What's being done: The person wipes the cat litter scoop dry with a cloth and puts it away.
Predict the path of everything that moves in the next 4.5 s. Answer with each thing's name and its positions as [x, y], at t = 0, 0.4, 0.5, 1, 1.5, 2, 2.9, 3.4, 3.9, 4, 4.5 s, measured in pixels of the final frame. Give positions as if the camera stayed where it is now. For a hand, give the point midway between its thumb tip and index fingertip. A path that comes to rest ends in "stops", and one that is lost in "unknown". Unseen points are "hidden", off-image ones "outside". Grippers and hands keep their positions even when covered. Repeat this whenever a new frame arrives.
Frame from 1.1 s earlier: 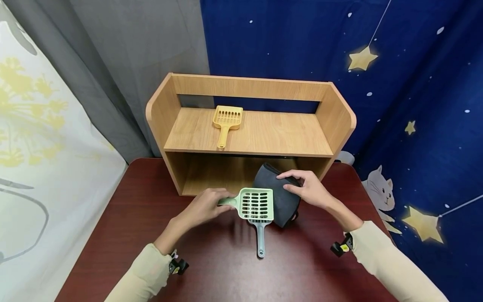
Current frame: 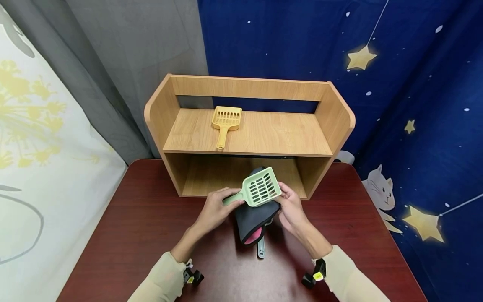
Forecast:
light green litter scoop: [257, 190] [255, 193] [255, 193] [260, 189] [256, 193] [249, 197] [251, 188] stops
dark gray and pink cloth: [254, 215] [283, 191] [284, 191] [255, 213] [284, 191] [285, 191] [272, 197] [278, 195] [264, 198] [264, 198] [277, 196]
right hand: [266, 188] [283, 176] [283, 176] [266, 188] [282, 179] [288, 182] [254, 208] [276, 191] [252, 202] [257, 199] [280, 190]

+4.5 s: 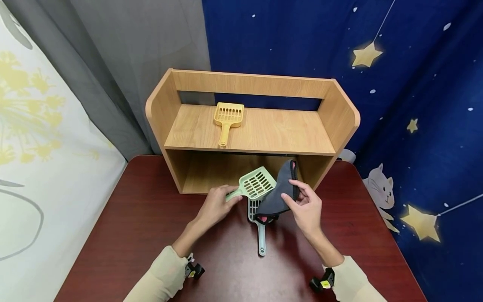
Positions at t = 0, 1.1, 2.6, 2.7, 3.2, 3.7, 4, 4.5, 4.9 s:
light green litter scoop: [252, 185] [235, 170] [230, 167] stops
pale blue litter scoop: [258, 221] [258, 221] [258, 221] [258, 221] [258, 221] [258, 221] [268, 215] [270, 216] [270, 212]
dark gray and pink cloth: [279, 194] [299, 197] [299, 201] [299, 201] [301, 201] [304, 201] stops
left hand: [236, 193] [223, 184] [227, 178] [226, 178] [235, 184] [253, 207] [256, 212] [255, 215] [249, 214]
right hand: [282, 188] [304, 192] [303, 197] [303, 197] [307, 196] [310, 196] stops

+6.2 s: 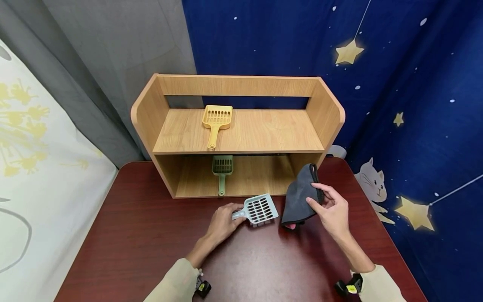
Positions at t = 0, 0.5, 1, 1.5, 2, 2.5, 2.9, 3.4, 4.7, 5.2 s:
pale blue litter scoop: [256, 210] [256, 208] [262, 210] [268, 215] [264, 216] [270, 214] [262, 209] [260, 204] [260, 190] [263, 188]
dark gray and pink cloth: [300, 197] [299, 194] [284, 186] [270, 191] [284, 198] [270, 189] [287, 194] [289, 194] [287, 190] [271, 208]
left hand: [240, 213] [239, 210] [244, 210] [252, 213] [247, 213] [253, 212] [243, 209] [242, 205] [242, 197] [245, 196]
right hand: [306, 192] [303, 186] [287, 181] [263, 185] [275, 186] [266, 181] [279, 181] [285, 179] [289, 175] [279, 184]

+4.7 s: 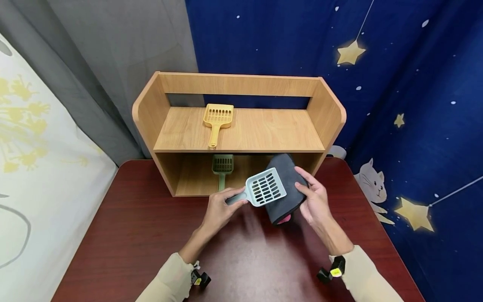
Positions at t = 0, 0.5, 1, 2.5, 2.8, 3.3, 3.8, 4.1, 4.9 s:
pale blue litter scoop: [260, 190] [264, 187] [260, 191] [249, 204] [253, 203] [255, 203] [256, 201] [255, 199] [251, 191]
dark gray and pink cloth: [288, 190] [271, 207] [286, 194] [270, 199] [270, 200] [274, 201] [275, 200] [283, 197] [292, 198]
left hand: [242, 196] [246, 195] [242, 197] [243, 206] [242, 205] [242, 204] [243, 203] [238, 202] [233, 195]
right hand: [289, 175] [279, 183] [285, 179] [255, 196] [258, 193] [262, 193] [264, 190] [280, 183] [291, 189]

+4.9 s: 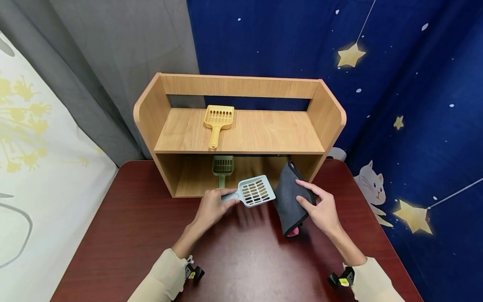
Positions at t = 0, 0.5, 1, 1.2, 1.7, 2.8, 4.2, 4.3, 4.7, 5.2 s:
pale blue litter scoop: [251, 192] [254, 191] [255, 190] [254, 189] [254, 187] [251, 179] [247, 170] stops
dark gray and pink cloth: [292, 200] [275, 204] [277, 201] [282, 198] [266, 208] [292, 200] [325, 204] [321, 204] [307, 212] [294, 211]
left hand: [233, 196] [241, 195] [240, 194] [237, 194] [242, 194] [236, 188] [243, 185] [244, 185] [244, 184] [245, 181]
right hand: [292, 190] [264, 205] [272, 199] [279, 194] [256, 207] [294, 193] [328, 198] [322, 199] [300, 206] [273, 217]

